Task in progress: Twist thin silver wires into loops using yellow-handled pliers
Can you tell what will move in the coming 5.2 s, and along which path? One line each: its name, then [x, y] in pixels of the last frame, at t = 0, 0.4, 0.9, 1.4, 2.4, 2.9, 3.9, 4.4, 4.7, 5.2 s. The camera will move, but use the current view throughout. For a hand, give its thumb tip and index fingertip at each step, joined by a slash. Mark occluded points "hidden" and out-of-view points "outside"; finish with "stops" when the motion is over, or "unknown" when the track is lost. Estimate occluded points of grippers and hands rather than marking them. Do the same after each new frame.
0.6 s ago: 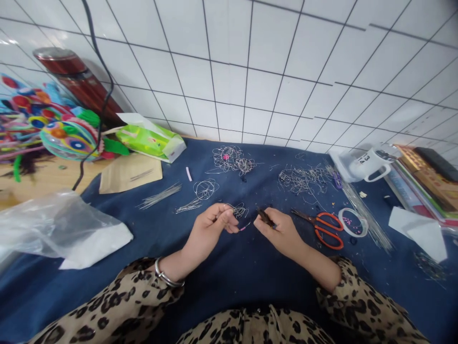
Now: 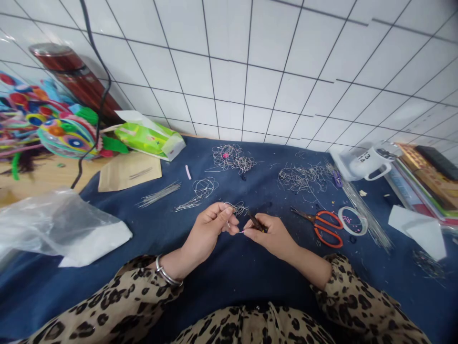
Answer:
silver wire loop with pink beads: [239, 226] [240, 224] [247, 237] [248, 239] [244, 239] [243, 241] [244, 236] [241, 233] [238, 233] [235, 236]
left hand: [231, 210]/[234, 212] [232, 209]/[234, 214] [243, 223]/[242, 228] [244, 223]/[244, 229] [241, 224]/[243, 233] [242, 224]/[244, 232] [243, 224]/[246, 225] [241, 219]/[242, 222] [240, 218]/[241, 220] [238, 218]/[239, 218]
right hand: [247, 232]/[247, 231] [250, 229]/[250, 230] [253, 226]/[254, 229] [254, 227]/[256, 231] [252, 231]/[256, 236] [252, 234]/[251, 231] [253, 227]/[254, 230] [259, 225]/[263, 227] [263, 227]/[266, 228] [255, 232]/[265, 235]

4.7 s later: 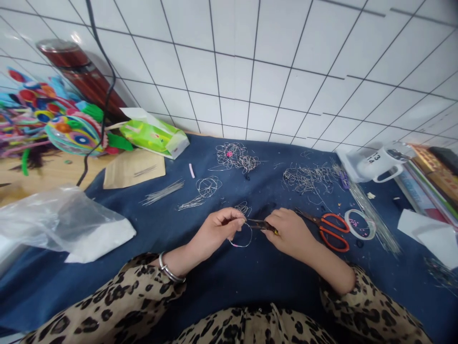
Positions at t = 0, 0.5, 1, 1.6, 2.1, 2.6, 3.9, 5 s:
left hand: [244, 220]/[244, 222] [242, 219]/[242, 219] [244, 226]/[249, 223] [244, 222]/[247, 222] [247, 225]/[248, 226] [248, 226]/[245, 227] [251, 234]/[251, 237] [244, 222]/[243, 232]
right hand: [266, 230]/[270, 230] [258, 234]/[269, 238] [262, 234]/[269, 235] [260, 232]/[271, 237] [256, 232]/[267, 240] [253, 233]/[263, 240] [253, 227]/[255, 230] [260, 233]/[264, 233]

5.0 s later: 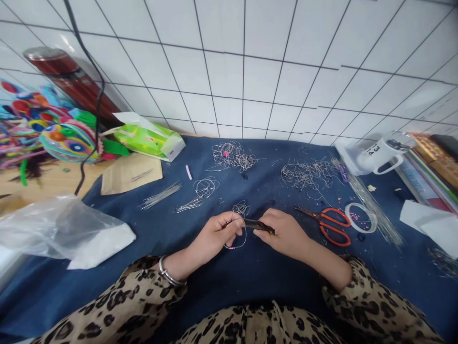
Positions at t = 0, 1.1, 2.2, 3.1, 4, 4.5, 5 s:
yellow-handled pliers: [263, 226] [261, 226] [260, 228] [260, 228] [257, 229] [259, 224] [253, 239]
silver wire loop with pink beads: [236, 236] [237, 235] [238, 234] [239, 237] [237, 239] [236, 234] [234, 224]
left hand: [241, 221]/[241, 231] [243, 224]/[242, 233] [242, 224]/[244, 233] [241, 221]/[245, 224] [240, 221]/[242, 227] [236, 217]/[239, 224] [230, 216]/[236, 216]
right hand: [258, 231]/[263, 231] [263, 229]/[267, 228] [264, 228]/[268, 229] [255, 232]/[264, 235] [253, 231]/[259, 236] [254, 227]/[256, 231] [248, 235]/[239, 251]

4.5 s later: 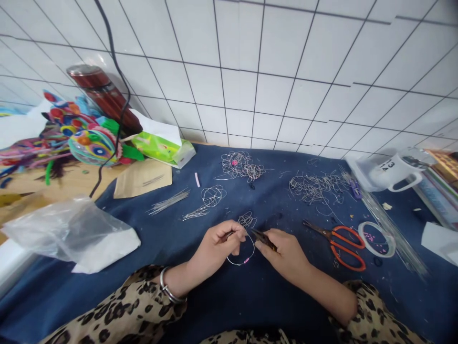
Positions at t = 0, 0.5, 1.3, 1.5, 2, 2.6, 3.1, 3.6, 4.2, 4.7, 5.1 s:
yellow-handled pliers: [266, 240] [260, 257] [255, 256] [255, 255] [255, 255] [254, 261] [258, 260] [270, 237] [262, 236] stops
silver wire loop with pink beads: [241, 249] [240, 239] [240, 236] [240, 236] [240, 236] [241, 238] [242, 239] [241, 237] stops
left hand: [243, 231]/[245, 238] [237, 230]/[243, 230] [239, 230]/[245, 229] [239, 231]/[246, 229] [239, 234]/[246, 231] [239, 240]/[247, 239] [240, 238]/[245, 240] [237, 230]/[242, 231] [239, 236]/[244, 235] stops
right hand: [260, 243]/[262, 247] [255, 253]/[244, 269] [247, 248]/[238, 269] [247, 248]/[237, 270] [248, 250]/[237, 272] [248, 258]/[245, 287] [259, 250]/[253, 284] [264, 240]/[274, 242] [262, 239]/[272, 240] [261, 239]/[270, 241] [257, 242]/[267, 246]

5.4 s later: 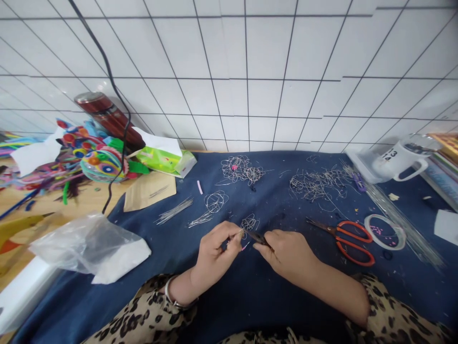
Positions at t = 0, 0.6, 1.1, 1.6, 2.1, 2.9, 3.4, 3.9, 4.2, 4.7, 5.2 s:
yellow-handled pliers: [262, 240] [265, 239] [267, 240] [266, 241] [274, 235] [278, 229] [277, 231] [277, 233] [278, 233] [279, 237] [271, 260]
silver wire loop with pink beads: [240, 241] [243, 246] [243, 249] [242, 249] [249, 252] [257, 254] [258, 254] [258, 255] [253, 253] [221, 227] [222, 239]
left hand: [240, 237]/[245, 239] [241, 235]/[246, 241] [243, 235]/[246, 245] [244, 236]/[246, 245] [250, 237]/[253, 246] [251, 236]/[255, 246] [255, 243]/[257, 248] [259, 246]/[260, 247] [253, 238]/[253, 240] [216, 217]/[219, 217] [224, 225]/[227, 228]
right hand: [259, 245]/[269, 248] [262, 245]/[272, 245] [262, 246]/[272, 244] [261, 248]/[272, 246] [263, 242]/[266, 241] [266, 238]/[267, 242] [266, 241]/[267, 244] [266, 242]/[267, 246] [266, 242]/[268, 246] [273, 236]/[265, 235] [259, 255]/[264, 265]

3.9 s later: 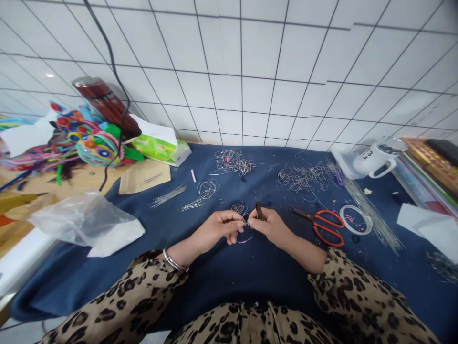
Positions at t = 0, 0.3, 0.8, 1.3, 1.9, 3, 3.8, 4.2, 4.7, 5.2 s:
yellow-handled pliers: [260, 214] [261, 213] [261, 216] [254, 237] [250, 230] [245, 217] [253, 213] [245, 213] [242, 216] [247, 217]
silver wire loop with pink beads: [243, 231] [238, 229] [212, 207] [212, 218] [216, 228] [228, 225] [226, 222] [224, 221] [223, 222] [226, 227]
left hand: [244, 223]/[245, 225] [238, 216]/[239, 219] [208, 197]/[210, 198] [214, 206]/[217, 210] [222, 214]/[225, 218] [225, 212]/[230, 214] [224, 211]/[226, 216] [223, 211]/[224, 217] [223, 211]/[224, 219] [225, 213]/[229, 215]
right hand: [251, 221]/[251, 224] [250, 220]/[252, 225] [256, 214]/[250, 215] [244, 231]/[248, 241] [240, 226]/[246, 236] [242, 222]/[249, 226] [250, 216]/[252, 212] [250, 218]/[249, 208] [248, 220]/[246, 211] [249, 221]/[248, 215]

